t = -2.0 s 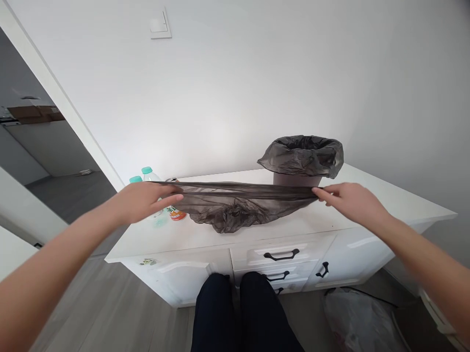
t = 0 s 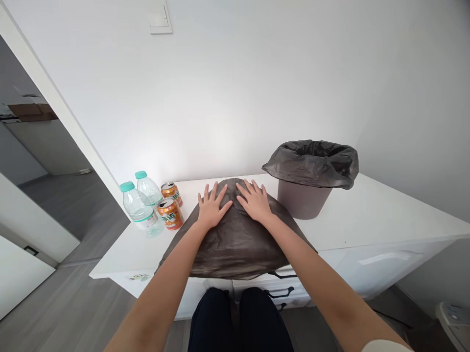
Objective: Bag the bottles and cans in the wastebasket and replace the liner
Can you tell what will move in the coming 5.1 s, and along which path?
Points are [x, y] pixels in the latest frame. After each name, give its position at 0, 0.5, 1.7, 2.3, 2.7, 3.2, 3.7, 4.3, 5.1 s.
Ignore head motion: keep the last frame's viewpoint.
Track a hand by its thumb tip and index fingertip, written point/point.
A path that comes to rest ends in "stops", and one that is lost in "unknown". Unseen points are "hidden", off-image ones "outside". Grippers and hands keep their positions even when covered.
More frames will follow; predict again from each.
spare dark trash bag: [236, 235] [236, 237] [239, 243] [238, 237] [235, 239] [235, 238] [236, 237] [232, 238] [210, 244]
left hand: [231, 201]/[227, 185] [229, 214]/[224, 202] [237, 205]/[235, 196] [211, 193]/[217, 190] [251, 212]/[252, 204] [211, 227]/[209, 215] [293, 285]/[289, 252] [301, 232]/[307, 227] [167, 260]/[169, 252]

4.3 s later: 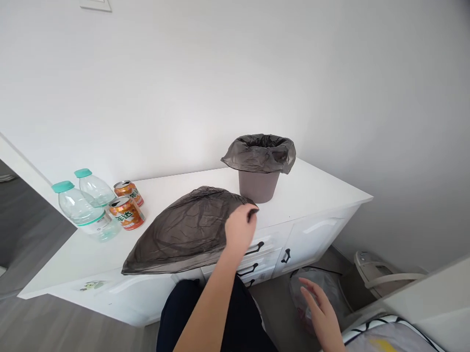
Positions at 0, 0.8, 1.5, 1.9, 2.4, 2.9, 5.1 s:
spare dark trash bag: [192, 233] [173, 243] [183, 251] [185, 250] [188, 255] [186, 249] [188, 233]
left hand: [252, 218]/[258, 213] [119, 265]/[122, 258] [164, 228]/[167, 218] [199, 232]/[192, 212] unknown
right hand: [304, 289]/[300, 282] [177, 219]/[175, 205] [181, 207]/[180, 202] [185, 209]/[184, 202] [187, 205]/[186, 199] [189, 203]/[190, 196] [170, 236]/[174, 220]

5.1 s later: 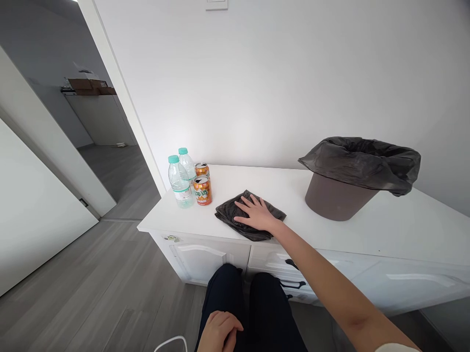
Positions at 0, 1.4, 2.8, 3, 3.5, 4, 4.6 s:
spare dark trash bag: [246, 216] [238, 219] [236, 227] [240, 227] [242, 226] [241, 226] [248, 227]
right hand: [236, 214]/[237, 200] [256, 225]/[247, 223] [236, 225]/[235, 212] [246, 234]/[242, 217] [250, 235]/[246, 219] [250, 237]/[242, 221] [260, 217]/[250, 211]

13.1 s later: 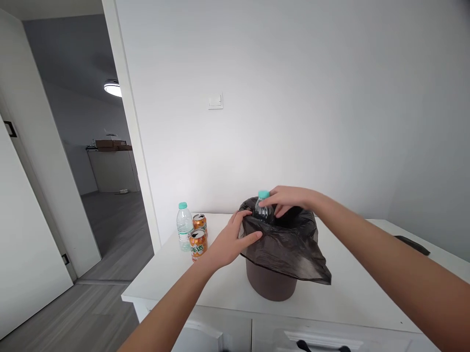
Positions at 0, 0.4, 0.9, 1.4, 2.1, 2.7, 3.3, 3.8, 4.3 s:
clear bottle with teal cap: [264, 207] [259, 220] [263, 214] stops
clear bottle with teal cap: [184, 227] [184, 227] [184, 227] [178, 210] [289, 186] [277, 214] [283, 214] stops
orange soda can: [198, 244] [198, 244] [198, 244] [198, 244] [198, 244] [198, 244] [204, 247] [268, 182] [283, 220]
left hand: [261, 231]/[254, 213] [261, 234]/[253, 214] [197, 215]/[181, 201] [186, 210]/[171, 201] [262, 186]/[253, 174] [264, 211]/[254, 201] [207, 245]/[206, 231] [248, 177]/[243, 161] [276, 227]/[273, 223]
right hand: [259, 202]/[265, 205] [259, 229]/[264, 228] [302, 210]/[304, 220] unknown

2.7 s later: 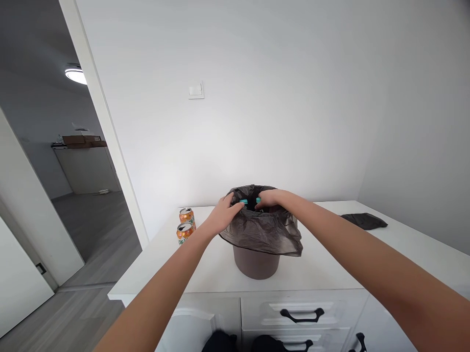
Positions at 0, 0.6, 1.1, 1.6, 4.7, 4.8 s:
dark wastebasket liner: [261, 225] [261, 225] [261, 225] [261, 225] [261, 212] [266, 208]
orange soda can: [184, 233] [190, 240] [238, 170] [259, 206] hidden hidden
left hand: [245, 201]/[236, 192] [194, 238]/[192, 225] [227, 169]/[222, 153] [257, 215]/[255, 212] [235, 192]/[234, 202] [238, 182]/[234, 187]
right hand: [255, 211]/[259, 208] [276, 205]/[276, 207] [281, 204]/[273, 197] [284, 206]/[278, 212] [304, 201]/[300, 209] [298, 189]/[299, 191]

